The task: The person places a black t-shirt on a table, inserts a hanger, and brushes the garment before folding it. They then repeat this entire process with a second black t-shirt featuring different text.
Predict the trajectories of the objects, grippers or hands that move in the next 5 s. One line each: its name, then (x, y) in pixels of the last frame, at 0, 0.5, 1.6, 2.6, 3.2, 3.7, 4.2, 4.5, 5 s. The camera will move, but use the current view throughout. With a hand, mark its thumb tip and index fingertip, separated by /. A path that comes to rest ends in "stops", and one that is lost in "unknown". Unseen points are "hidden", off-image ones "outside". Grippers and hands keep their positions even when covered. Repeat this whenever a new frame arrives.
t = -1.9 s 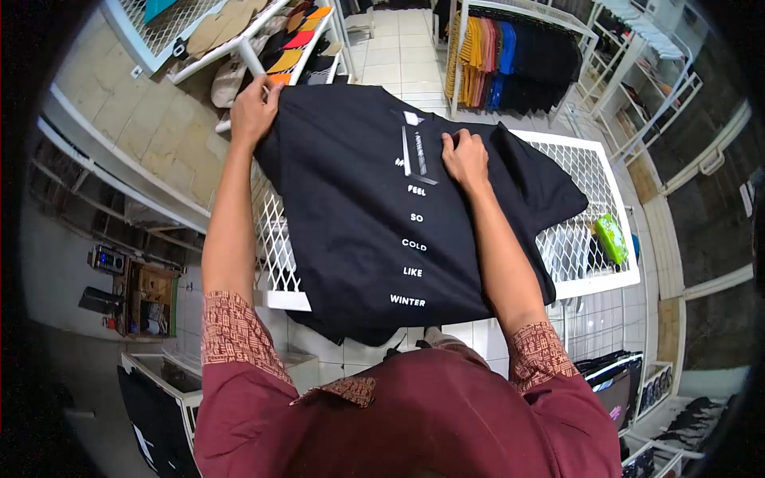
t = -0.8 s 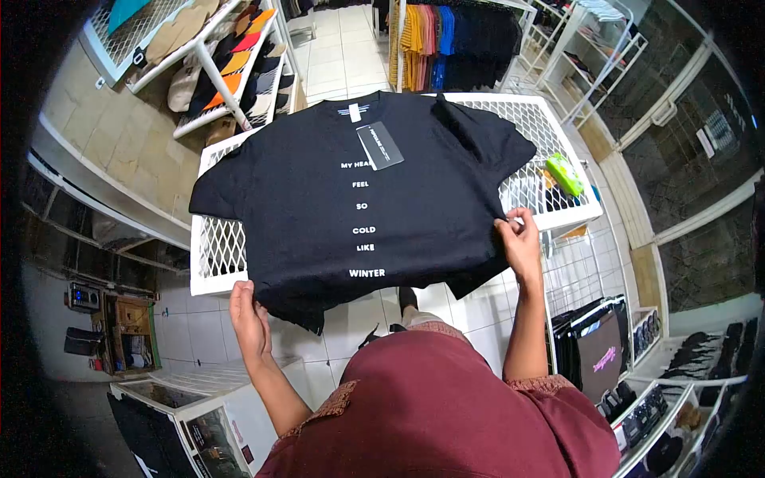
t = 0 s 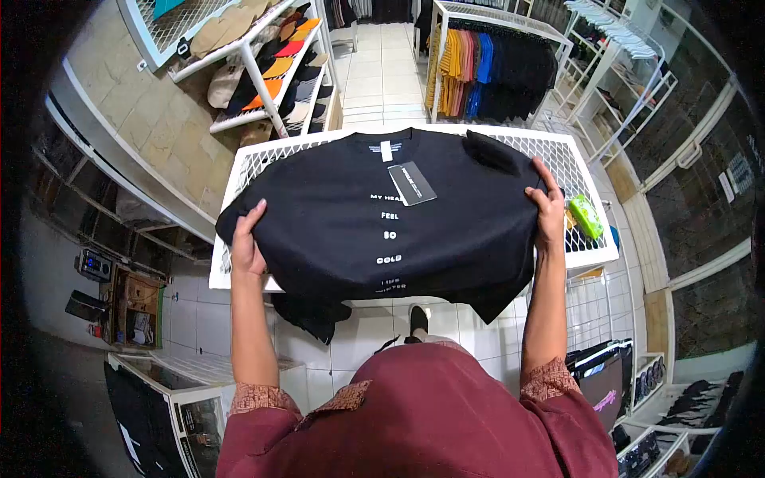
black t-shirt with white lettering: (388, 229) (396, 181) (400, 211) stops
white hanger with red logo: hidden hidden hidden hidden (505, 284) (507, 283) (464, 299) (443, 332) (445, 323)
left hand: (262, 204)/(272, 193) (279, 81)/(289, 85) (297, 282)/(298, 274) (311, 323)/(311, 328) (493, 290)/(490, 285) (493, 292)/(498, 285) (439, 316)/(423, 310) (428, 347)/(418, 347) (370, 324)/(355, 319)
right hand: (528, 191)/(533, 159) (520, 84)/(537, 72) (522, 262)/(543, 228) (525, 306)/(529, 297) (510, 295)/(512, 289) (504, 288)/(509, 279) (515, 319)/(514, 316) (491, 334)/(485, 320) (476, 323)/(472, 311)

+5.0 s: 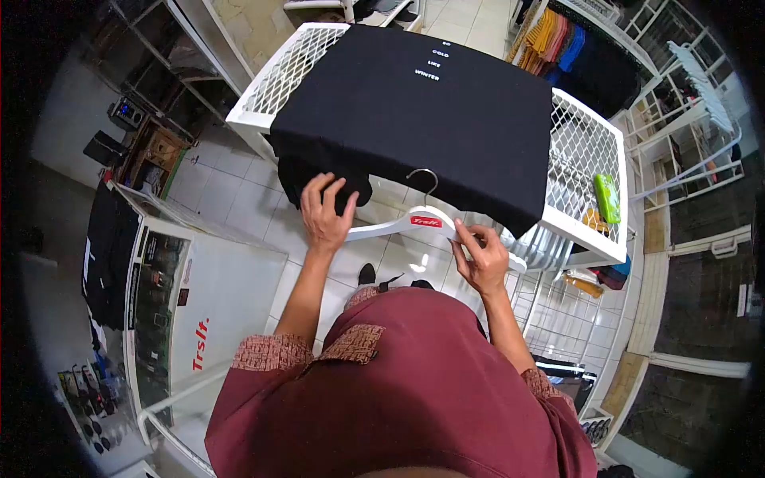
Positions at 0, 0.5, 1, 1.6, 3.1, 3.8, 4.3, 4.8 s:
black t-shirt with white lettering: (416, 117) (416, 116) (411, 108) (415, 108) (430, 116) (421, 111) (427, 112) (432, 111)
white hanger with red logo: (426, 222) (387, 218) (388, 179) (459, 195) hidden hidden hidden hidden
left hand: (354, 195)/(341, 180) (314, 158)/(319, 144) (305, 134)/(311, 119) (300, 136)/(304, 123) (358, 101)/(359, 90) (365, 94)/(362, 82) (378, 107)/(365, 86) (378, 119)/(369, 61)
right hand: (457, 241)/(457, 220) (421, 236)/(416, 215) (419, 210)/(425, 198) (454, 188)/(475, 174) (525, 209)/(529, 178) (499, 179)/(510, 173) (467, 139)/(489, 135) (462, 141)/(508, 118)

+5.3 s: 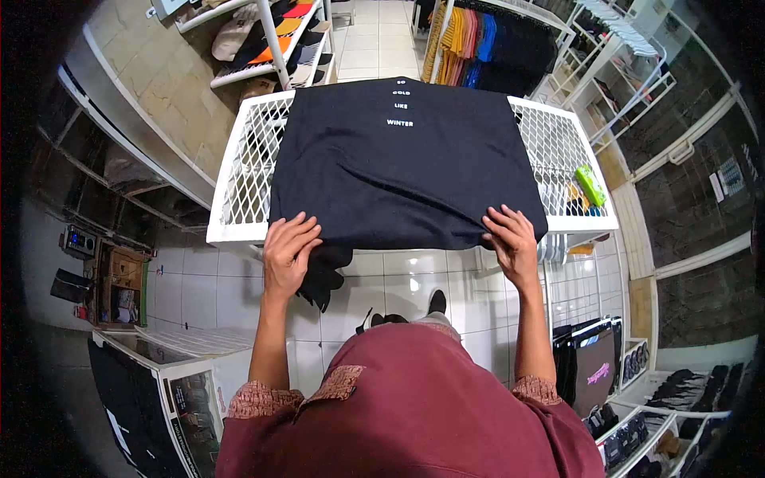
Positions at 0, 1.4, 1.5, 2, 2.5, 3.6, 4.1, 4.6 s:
black t-shirt with white lettering: (404, 165) (400, 164) (399, 166) (399, 168) (398, 170) (388, 167) (385, 148) (386, 154)
left hand: (314, 240)/(317, 230) (355, 212)/(334, 180) (356, 213)/(332, 169) (352, 236)/(337, 188) (315, 242)/(314, 241) (353, 199)/(344, 170) (359, 179)/(343, 155) (359, 173)/(346, 147)
right hand: (487, 237)/(486, 218) (432, 203)/(452, 183) (429, 207)/(458, 170) (448, 235)/(466, 187) (497, 237)/(499, 231) (509, 187)/(511, 185) (424, 104)/(428, 103) (396, 90)/(401, 87)

